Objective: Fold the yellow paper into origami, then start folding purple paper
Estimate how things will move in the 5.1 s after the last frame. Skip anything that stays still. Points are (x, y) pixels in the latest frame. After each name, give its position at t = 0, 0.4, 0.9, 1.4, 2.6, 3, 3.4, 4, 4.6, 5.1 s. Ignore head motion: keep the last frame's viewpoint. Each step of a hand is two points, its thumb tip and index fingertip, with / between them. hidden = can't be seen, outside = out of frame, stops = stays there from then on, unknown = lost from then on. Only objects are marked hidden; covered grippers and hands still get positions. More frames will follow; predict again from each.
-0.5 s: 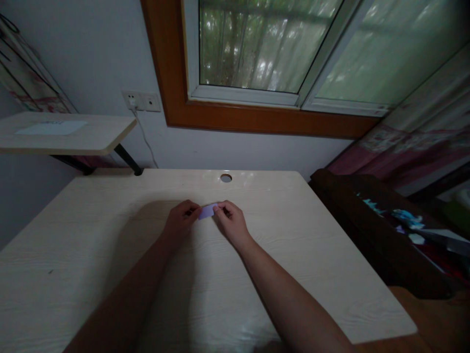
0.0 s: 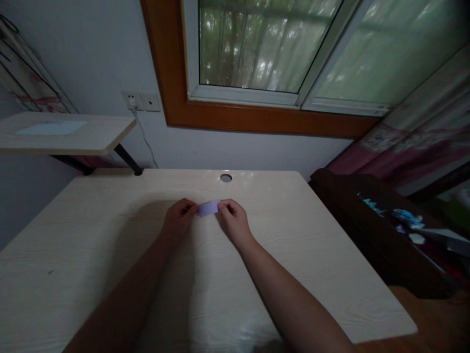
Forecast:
left hand: (196, 207)/(196, 211) (195, 204)/(195, 206) (208, 217)/(208, 203) (205, 212)/(205, 201) stops
right hand: (220, 205)/(218, 208) (222, 205)/(220, 208) (221, 205)/(217, 208) (219, 205)/(214, 210) (212, 211)/(211, 211) (212, 211)/(211, 212) (211, 212)/(211, 213) (214, 209)/(212, 210) stops

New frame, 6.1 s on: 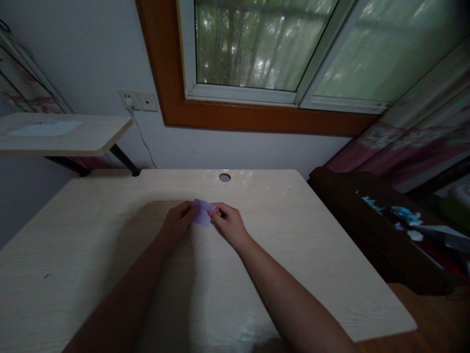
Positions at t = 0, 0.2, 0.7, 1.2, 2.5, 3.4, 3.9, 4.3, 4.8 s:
small purple paper: (203, 212) (203, 211) (202, 209) (204, 207) (204, 206) (209, 203) (202, 207) stops
left hand: (198, 208)/(198, 212) (197, 208)/(196, 197) (193, 205)/(190, 195) (195, 210)/(200, 210) (200, 215)/(200, 209) (201, 211)/(198, 200) (199, 210)/(193, 195) (197, 207)/(190, 190) (197, 209)/(198, 198)
right hand: (210, 212)/(208, 209) (213, 210)/(215, 199) (216, 212)/(207, 208) (217, 213)/(208, 204) (211, 215)/(207, 208) (217, 203)/(214, 213) (216, 205)/(218, 198) (206, 216)/(211, 196) (206, 217)/(212, 195)

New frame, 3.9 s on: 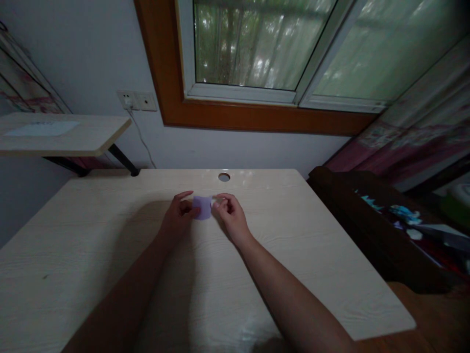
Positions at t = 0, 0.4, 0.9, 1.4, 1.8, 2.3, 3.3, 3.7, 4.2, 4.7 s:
left hand: (199, 210)/(192, 195) (196, 207)/(189, 190) (197, 209)/(197, 198) (201, 212)/(202, 200) (200, 212)/(200, 200) (198, 212)/(201, 204) (195, 207)/(197, 197) (197, 209)/(203, 202) (201, 213)/(204, 201) (198, 209)/(199, 200)
right hand: (215, 205)/(218, 198) (205, 215)/(211, 196) (206, 217)/(211, 195) (210, 212)/(211, 198) (207, 214)/(210, 197) (205, 216)/(206, 201) (216, 206)/(215, 197) (219, 204)/(214, 202) (214, 209)/(211, 204) (213, 208)/(214, 214)

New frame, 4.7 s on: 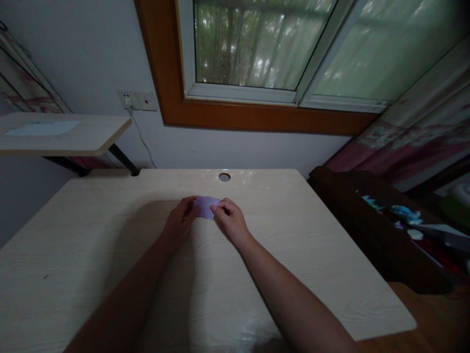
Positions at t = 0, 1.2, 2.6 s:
left hand: (198, 209)/(199, 200) (190, 216)/(199, 207) (202, 215)/(199, 206)
right hand: (213, 208)/(215, 214) (214, 211)/(208, 207) (211, 211)/(209, 209)

